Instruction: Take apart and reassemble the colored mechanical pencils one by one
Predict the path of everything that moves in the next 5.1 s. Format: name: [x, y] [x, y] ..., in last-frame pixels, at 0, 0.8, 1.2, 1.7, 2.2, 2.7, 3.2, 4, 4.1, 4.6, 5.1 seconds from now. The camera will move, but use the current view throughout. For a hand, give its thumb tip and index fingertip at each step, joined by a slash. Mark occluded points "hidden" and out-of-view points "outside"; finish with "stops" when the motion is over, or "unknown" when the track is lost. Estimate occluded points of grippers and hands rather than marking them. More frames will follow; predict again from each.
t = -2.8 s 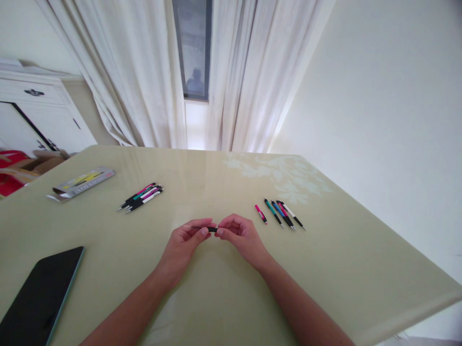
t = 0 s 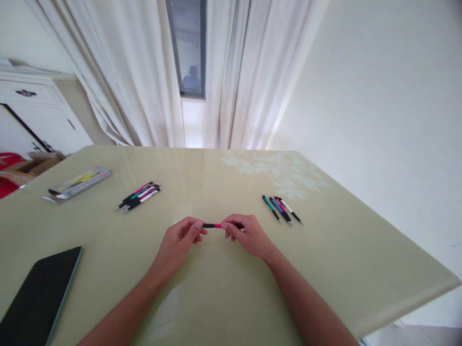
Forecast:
pink pencil barrel: [226, 226] [227, 226] [228, 226] [229, 224] [230, 223] [233, 222] [235, 222] [293, 200] [292, 201] [290, 206] [290, 206]
black grip section of pink pencil: [208, 226] [208, 225] [208, 226] [211, 226] [212, 226] [215, 227] [215, 230] [263, 222] [269, 221] [301, 216] [301, 216]
white pencil barrel: [149, 195] [149, 195] [149, 195] [149, 195] [149, 195] [149, 195] [149, 195] [149, 195] [153, 194] [168, 205] [218, 228]
black grip section of white pencil: [133, 205] [133, 205] [133, 205] [133, 205] [133, 205] [133, 205] [133, 205] [139, 206] [140, 206] [151, 211] [202, 228]
purple mechanical pencil: [142, 196] [142, 196] [142, 196] [142, 196] [142, 196] [142, 196] [142, 196] [142, 196] [144, 197] [154, 199] [155, 200]
left hand: [204, 225]/[206, 226] [204, 224]/[204, 219] [202, 221]/[205, 229] [205, 227]/[207, 232] [206, 228]/[209, 233] [209, 232]/[212, 235] [211, 236]/[213, 235] [138, 211]/[133, 209] [136, 210]/[133, 210] [153, 209]/[154, 209] [201, 231]/[206, 226]
right hand: [222, 224]/[220, 231] [224, 223]/[223, 232] [225, 222]/[223, 231] [225, 221]/[226, 231] [227, 219]/[228, 229] [228, 217]/[231, 222] [226, 222]/[230, 217] [293, 201]/[291, 199] [291, 202]/[289, 200] [262, 199]/[259, 197] [216, 229]/[213, 232]

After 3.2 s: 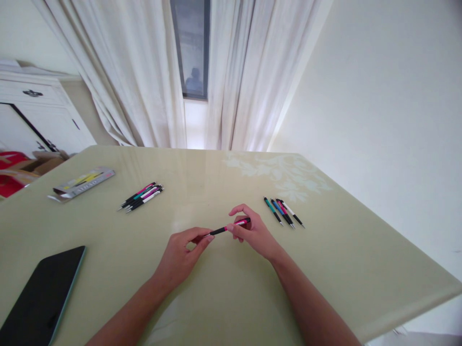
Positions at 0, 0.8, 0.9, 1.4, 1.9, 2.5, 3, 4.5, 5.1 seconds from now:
pink pencil barrel: [238, 224] [294, 203] [293, 203] [292, 208] stops
black grip section of pink pencil: [217, 232] [264, 225] [271, 224] [303, 219] stops
white pencil barrel: [152, 196] [152, 196] [156, 195] [170, 206] [221, 230] [220, 233] [220, 234] [222, 231] [230, 223]
black grip section of white pencil: [136, 205] [141, 206] [142, 206] [153, 212] [205, 229] [208, 235] [205, 235] [203, 235] [194, 232]
purple mechanical pencil: [145, 196] [145, 196] [146, 198] [157, 200] stops
left hand: [213, 237]/[215, 237] [141, 212]/[135, 209] [138, 210]/[135, 210] [154, 209]/[156, 209] [203, 232]/[207, 227] [204, 236]/[203, 237] [206, 237]/[206, 237] [207, 235]/[211, 239] [202, 230]/[203, 232]
right hand: [228, 224]/[231, 219] [294, 203]/[292, 202] [292, 204]/[290, 203] [263, 201]/[260, 199] [218, 231]/[215, 234] [217, 236]/[216, 237] [216, 239]/[215, 238] [219, 234]/[216, 234] [225, 223]/[222, 225]

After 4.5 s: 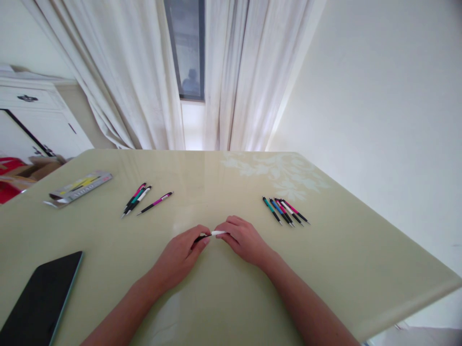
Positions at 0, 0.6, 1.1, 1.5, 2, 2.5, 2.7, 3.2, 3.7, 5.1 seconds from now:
white pencil barrel: [219, 233] [228, 223] [250, 208] [249, 213] stops
black grip section of white pencil: [201, 237] [193, 234] [193, 235] [194, 241] [194, 235] [193, 237] [193, 234] [195, 237] [194, 239] [236, 210]
thin refill of white pencil: hidden [205, 229] [208, 229] [214, 234] [214, 229] [230, 217] [230, 216] [223, 220] [218, 224] [218, 224]
left hand: [206, 237]/[210, 240] [201, 232]/[203, 233] [203, 232]/[205, 233] [210, 237]/[203, 244] [203, 233]/[203, 235] [206, 234]/[208, 236] [205, 232]/[208, 231] [207, 235]/[209, 237] [210, 238]/[211, 241] [226, 266]/[214, 279]
right hand: [218, 235]/[215, 235] [224, 224]/[221, 226] [245, 207]/[245, 207] [240, 212]/[242, 211] [229, 224]/[229, 227] [238, 224]/[236, 225] [238, 225]/[236, 225] [227, 232]/[224, 233] [213, 240]/[210, 243] [238, 215]/[243, 214]

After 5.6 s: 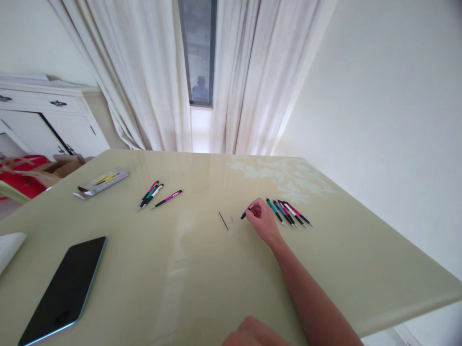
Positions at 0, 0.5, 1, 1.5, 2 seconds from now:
right hand: [247, 212]/[249, 211] [245, 214]/[243, 212] [254, 206]/[251, 210] [244, 210]/[241, 213] [233, 219]/[227, 222]

